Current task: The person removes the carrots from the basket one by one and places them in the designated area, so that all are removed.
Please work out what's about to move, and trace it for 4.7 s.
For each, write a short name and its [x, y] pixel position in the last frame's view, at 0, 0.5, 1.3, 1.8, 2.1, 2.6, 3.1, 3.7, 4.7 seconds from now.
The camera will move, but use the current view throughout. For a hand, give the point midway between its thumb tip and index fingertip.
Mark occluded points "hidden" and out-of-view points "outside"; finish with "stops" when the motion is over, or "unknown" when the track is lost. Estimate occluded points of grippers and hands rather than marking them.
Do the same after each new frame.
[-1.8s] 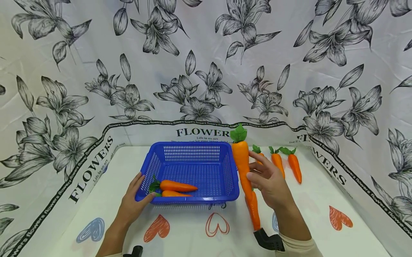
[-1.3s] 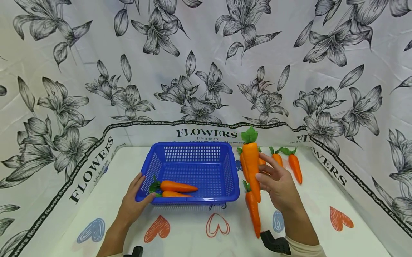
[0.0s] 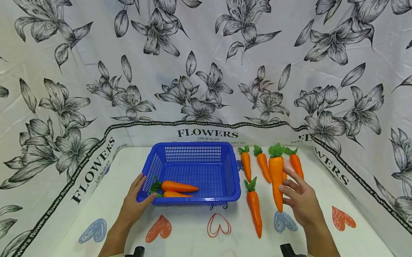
light orange toy carrot: [277, 178] [282, 184] [283, 193] [282, 198] [281, 201] [280, 205] [280, 208] stops
right hand: [278, 177] [281, 183] [283, 191] [281, 196] [280, 200] [278, 205] [278, 208] stops

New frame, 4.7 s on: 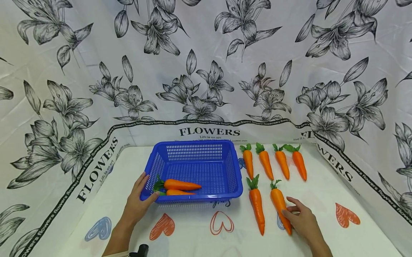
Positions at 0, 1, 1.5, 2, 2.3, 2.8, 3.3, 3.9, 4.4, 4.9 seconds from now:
right hand: [281, 206] [295, 190] [299, 185] [299, 181] [298, 177] [287, 171] [270, 158] [238, 146] [213, 144] [195, 146]

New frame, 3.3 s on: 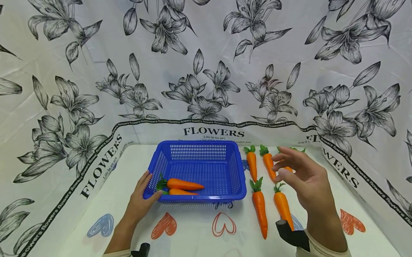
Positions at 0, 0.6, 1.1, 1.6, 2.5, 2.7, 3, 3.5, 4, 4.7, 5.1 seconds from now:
right hand: [278, 162] [245, 148] [219, 145] [200, 147] [178, 159] [177, 165] [176, 170] [176, 179] [173, 183] [175, 186] [178, 183]

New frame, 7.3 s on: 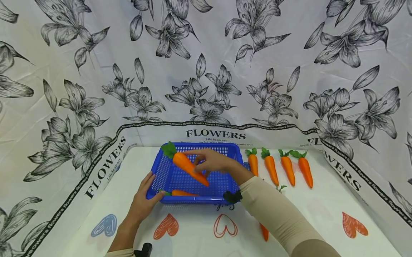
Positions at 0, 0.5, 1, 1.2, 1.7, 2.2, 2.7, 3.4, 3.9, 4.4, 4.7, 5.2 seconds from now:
deep orange toy carrot: [187, 166] [190, 170] [196, 174] [197, 174] [203, 174] [213, 175] [226, 175] [248, 174] [264, 174] [278, 174] [285, 173] [298, 174]
right hand: [183, 164] [187, 168] [194, 172] [196, 172] [204, 172] [214, 173] [227, 173] [249, 172] [267, 172] [282, 172] [289, 172] [301, 173]

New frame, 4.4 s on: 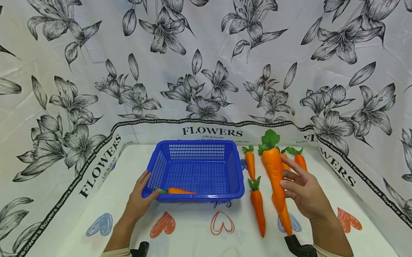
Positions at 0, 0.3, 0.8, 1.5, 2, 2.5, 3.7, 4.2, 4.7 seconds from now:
deep orange toy carrot: [275, 171] [281, 170] [294, 171] [298, 175] [299, 178] [301, 182] [303, 197] [300, 203] [299, 206]
right hand: [278, 170] [286, 170] [298, 170] [301, 174] [302, 178] [304, 182] [303, 196] [301, 203] [299, 205]

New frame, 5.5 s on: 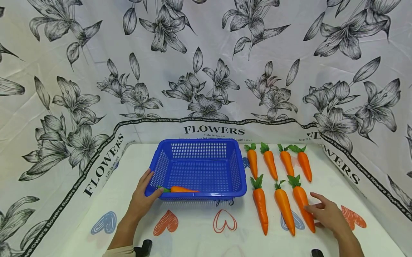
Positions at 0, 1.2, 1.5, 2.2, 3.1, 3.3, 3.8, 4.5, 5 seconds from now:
deep orange toy carrot: [303, 204] [299, 189] stops
right hand: [304, 201] [321, 176] [317, 173] [281, 153] [214, 152] [205, 156] [190, 163] [178, 171] [173, 178]

